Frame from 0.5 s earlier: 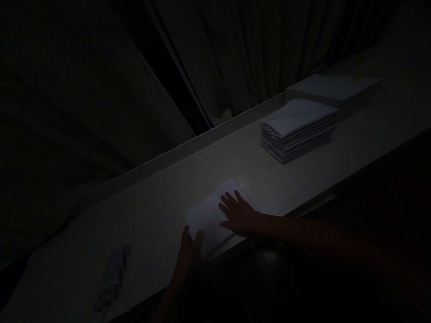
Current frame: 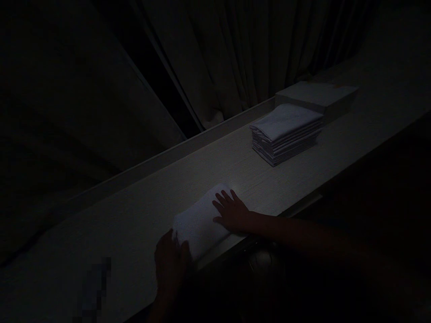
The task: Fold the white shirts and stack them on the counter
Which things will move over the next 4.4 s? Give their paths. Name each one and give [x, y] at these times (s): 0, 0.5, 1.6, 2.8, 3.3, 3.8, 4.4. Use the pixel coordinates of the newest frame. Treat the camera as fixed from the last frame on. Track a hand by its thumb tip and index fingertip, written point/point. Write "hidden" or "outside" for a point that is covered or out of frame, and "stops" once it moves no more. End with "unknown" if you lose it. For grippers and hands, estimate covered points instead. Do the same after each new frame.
left hand: [188, 238]/[175, 227] [212, 233]/[203, 216] [181, 222]/[179, 232] [204, 229]/[199, 216] [203, 238]/[196, 223] [204, 238]/[196, 222] [225, 200]/[224, 190]
right hand: [212, 220]/[211, 202] [213, 221]/[213, 200] [206, 208]/[207, 190] [205, 223]/[202, 206] [202, 228]/[201, 209] [222, 222]/[219, 202] [225, 219]/[223, 203]

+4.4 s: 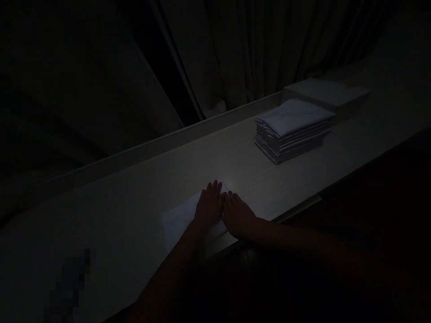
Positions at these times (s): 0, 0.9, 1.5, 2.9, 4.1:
white shirt: [199, 223] [195, 227] [196, 226] [194, 228] [195, 244]
left hand: [224, 197]/[222, 185] [217, 200]/[219, 187] [219, 202]/[218, 187] [186, 237]/[176, 222] [175, 282]/[177, 273]
right hand: [222, 216]/[221, 199] [220, 198]/[217, 187] [236, 225]/[231, 206] [208, 239]/[207, 215] [164, 264]/[160, 245]

